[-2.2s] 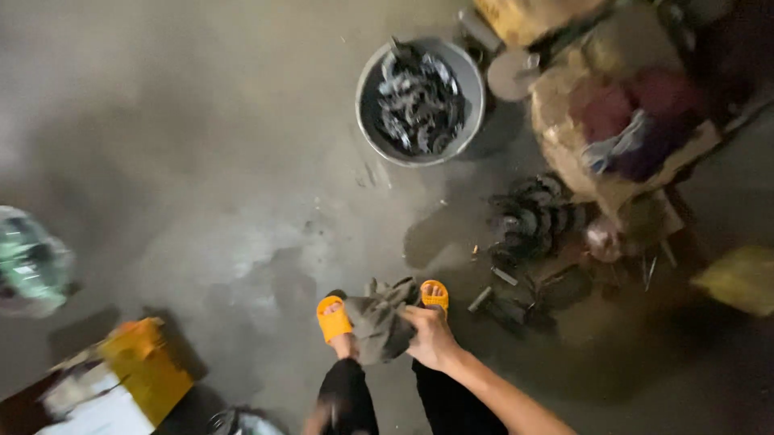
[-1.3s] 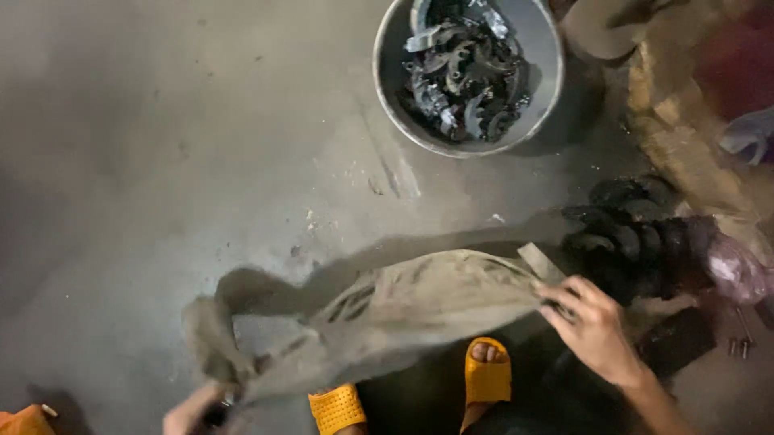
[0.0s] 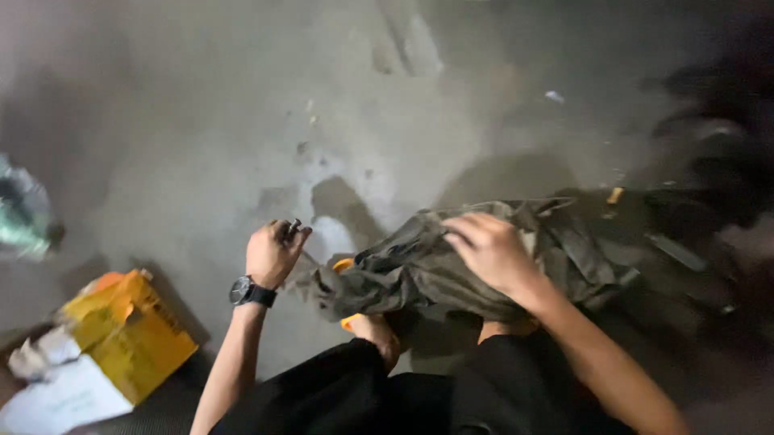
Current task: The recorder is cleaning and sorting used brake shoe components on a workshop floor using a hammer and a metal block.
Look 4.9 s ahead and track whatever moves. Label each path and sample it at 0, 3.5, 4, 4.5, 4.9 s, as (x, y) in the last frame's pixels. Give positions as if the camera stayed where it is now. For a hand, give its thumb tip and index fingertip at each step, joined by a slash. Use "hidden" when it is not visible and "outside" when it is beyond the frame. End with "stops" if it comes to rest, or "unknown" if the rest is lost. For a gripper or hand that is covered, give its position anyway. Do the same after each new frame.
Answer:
olive-grey cloth: (453, 268) (512, 264) stops
rectangular metal block: hidden (770, 256) outside outside outside
thin steel punch: (291, 230) hidden hidden (451, 246) (431, 250)
right hand: (450, 239)/(448, 225) (743, 245)/outside (754, 272)/outside (747, 287)/outside outside

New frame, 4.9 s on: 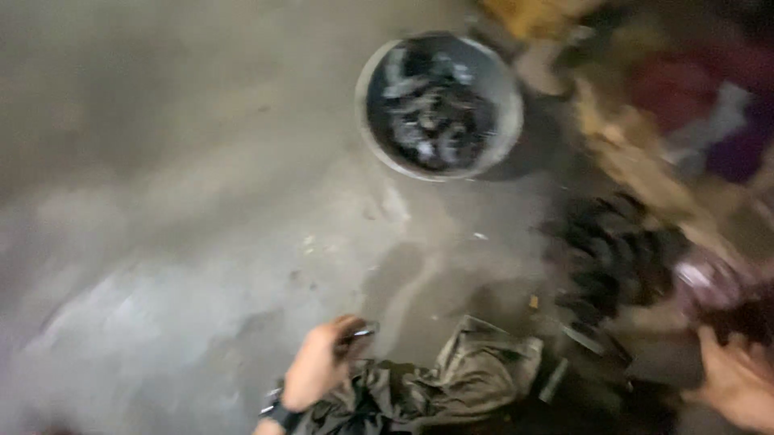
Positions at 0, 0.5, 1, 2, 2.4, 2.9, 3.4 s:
rectangular metal block: (735, 336) (286, 229) (266, 246) stops
round grey basin: (440, 106) (440, 106) (440, 106) (380, 77) (328, 28) outside outside
thin steel punch: (360, 332) (331, 341) (312, 302) (255, 224) (234, 232) (280, 204) (284, 211)
heap of used brake shoes: (438, 111) (438, 111) (438, 111) (383, 84) (304, 78) (270, 125) (270, 125)
left hand: (367, 341)/(368, 331) (340, 347)/(339, 343) (314, 312)/(314, 306) (252, 233)/(253, 228) (233, 242)/(234, 237) (276, 211)/(277, 208) (279, 217)/(277, 217)
right hand: (679, 378)/(705, 328) (314, 257)/(294, 201) (360, 155)/(366, 134) (433, 64)/(437, 63) outside outside outside

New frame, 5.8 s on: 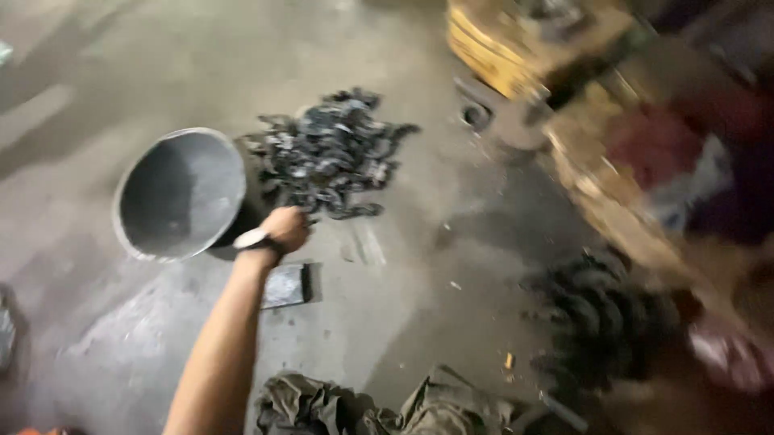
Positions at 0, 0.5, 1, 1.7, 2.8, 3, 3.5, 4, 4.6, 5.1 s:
rectangular metal block: (284, 285) (284, 285) (284, 285) (284, 285) (356, 240) (345, 243) stops
metal hammer: (547, 413) (528, 323) (513, 251) (473, 246) (496, 249) (496, 247) (491, 246) (490, 243) stops
thin steel punch: (310, 220) hidden hidden (429, 258) (426, 235) stops
dark curved brake shoe: (360, 211) (360, 211) (360, 211) (360, 211) (360, 211) (402, 189) (403, 206) (289, 214) (235, 182) (217, 200)
left hand: (299, 231)/(293, 236) (379, 202)/(372, 189) (414, 185)/(414, 172) (361, 188)/(361, 185) (364, 272)/(370, 232) (397, 216)/(402, 199) (403, 209)/(413, 197) (310, 220)/(313, 208) (248, 194)/(241, 182) (339, 215)/(330, 208)

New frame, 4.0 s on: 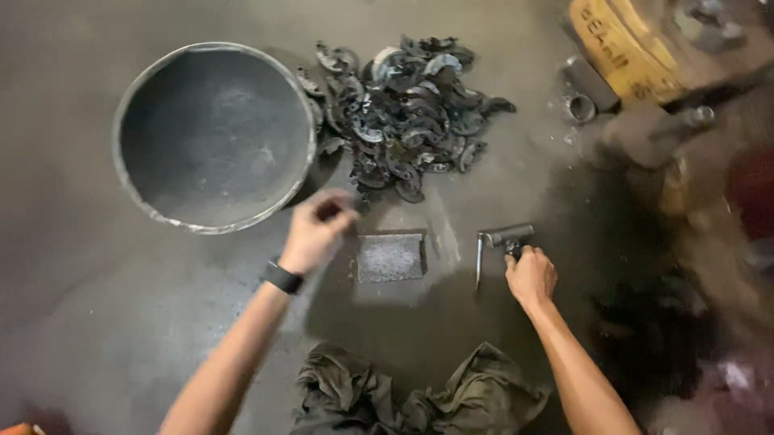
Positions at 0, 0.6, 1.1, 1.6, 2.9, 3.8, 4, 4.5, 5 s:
metal hammer: (512, 245) (507, 245) (505, 239) (516, 220) (492, 254) (501, 242) (425, 253) (497, 218) (532, 218)
dark curved brake shoe: (333, 210) (252, 156) (225, 172) stops
curved brake shoe with pale rim: (355, 184) (355, 184) (353, 181) (400, 249) (409, 255) (406, 248) (399, 257) (403, 258) (372, 242)
left hand: (349, 216)/(350, 200) (262, 170)/(254, 154) (354, 196)/(343, 187) (400, 257)/(400, 236) (397, 261)/(387, 255) (394, 259)/(382, 251) (392, 261)/(378, 251) (397, 272)/(394, 262) (361, 256)/(362, 240)
right hand: (508, 257)/(523, 255) (500, 251)/(514, 254) (497, 247)/(516, 240) (500, 244)/(509, 241) (456, 266)/(457, 261) (468, 266)/(469, 268) (435, 271)/(443, 265) (484, 244)/(491, 250) (517, 242)/(536, 236)

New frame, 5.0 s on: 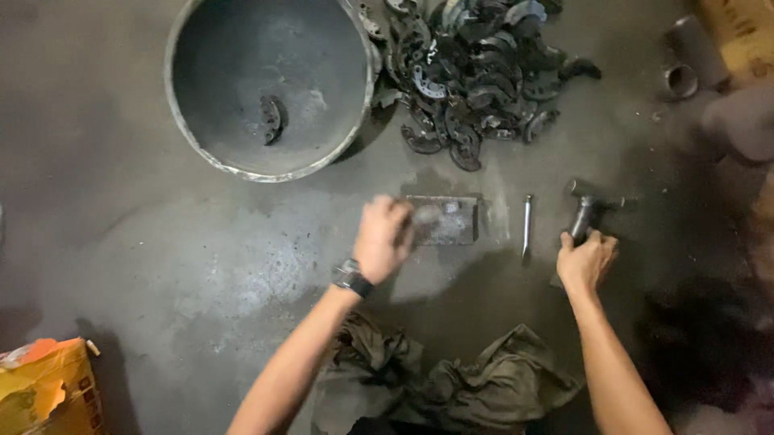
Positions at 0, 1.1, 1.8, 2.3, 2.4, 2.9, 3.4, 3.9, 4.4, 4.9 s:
metal hammer: (588, 213) (576, 221) (578, 221) (473, 224) (487, 200) (497, 217) (497, 192) (539, 207) (548, 228) (536, 248)
curved brake shoe with pale rim: (421, 215) (299, 108) stops
black worn brake shoe: (421, 143) (412, 173) (463, 222) (401, 228) (420, 227) (444, 216) (444, 220) (445, 217) stops
left hand: (404, 227)/(408, 210) (401, 191)/(403, 177) (436, 237)/(448, 235) (382, 234)/(385, 231) (399, 229)/(400, 228) (429, 225)/(425, 211) (429, 227)/(423, 219) (430, 225)/(420, 215) stops
right hand: (566, 236)/(588, 233) (554, 241)/(579, 241) (560, 243)/(572, 249) (472, 257)/(478, 259) (476, 236)/(481, 234) (486, 241)/(493, 229) (483, 227)/(493, 220) (504, 231)/(511, 233) (499, 239)/(501, 235) (490, 245)/(495, 240)

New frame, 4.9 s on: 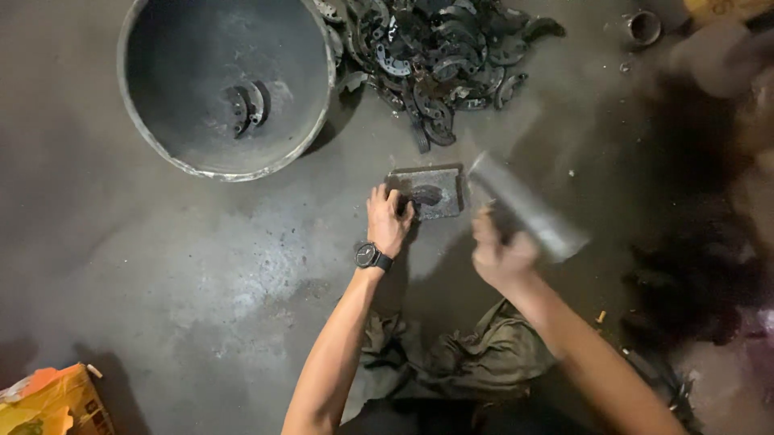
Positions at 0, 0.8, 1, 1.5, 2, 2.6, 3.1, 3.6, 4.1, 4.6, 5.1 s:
metal hammer: (520, 215) (504, 159) (492, 216) (473, 189) (473, 190) (495, 179) (476, 172) (497, 178) (537, 188) (509, 193) (523, 200)
right hand: (474, 217)/(478, 212) (484, 198)/(496, 189) (475, 215)/(474, 209) (467, 219)/(473, 230) (466, 218)/(473, 224) (477, 210)/(481, 206) (463, 205)/(467, 199) (494, 200)/(499, 205) (523, 204)/(525, 217) (479, 211)/(478, 213) (483, 203)/(477, 204)

